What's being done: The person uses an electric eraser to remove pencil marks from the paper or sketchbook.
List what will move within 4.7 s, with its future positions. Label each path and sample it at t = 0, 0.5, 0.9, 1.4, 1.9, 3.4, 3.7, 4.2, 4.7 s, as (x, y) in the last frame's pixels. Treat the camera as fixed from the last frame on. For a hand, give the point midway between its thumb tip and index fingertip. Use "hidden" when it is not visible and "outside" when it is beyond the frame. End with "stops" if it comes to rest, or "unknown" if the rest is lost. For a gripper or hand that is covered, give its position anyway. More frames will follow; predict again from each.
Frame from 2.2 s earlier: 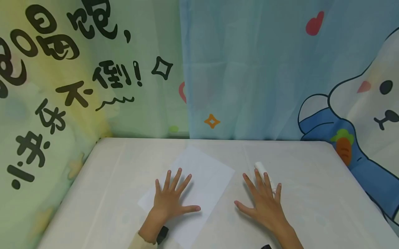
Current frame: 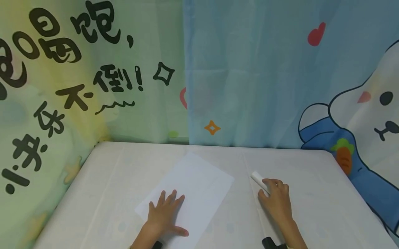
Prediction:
white electric eraser: (262, 183) (263, 184) (262, 182) (263, 182) (264, 177) (262, 174) (263, 175) (259, 175) (256, 175)
right hand: (271, 181) (274, 182) (272, 181) (272, 180) (273, 174) (268, 168) (270, 168) (265, 170) (262, 170)

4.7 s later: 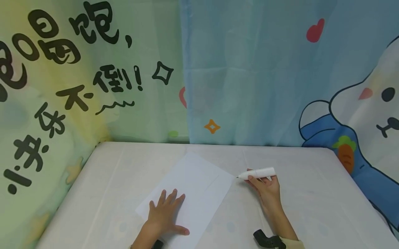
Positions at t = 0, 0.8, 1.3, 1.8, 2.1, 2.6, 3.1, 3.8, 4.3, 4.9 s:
white electric eraser: (257, 174) (248, 175) (243, 174) (239, 169) (240, 168) (236, 166) (235, 167) stops
right hand: (263, 169) (254, 171) (248, 170) (244, 166) (246, 164) (243, 163) (240, 166) stops

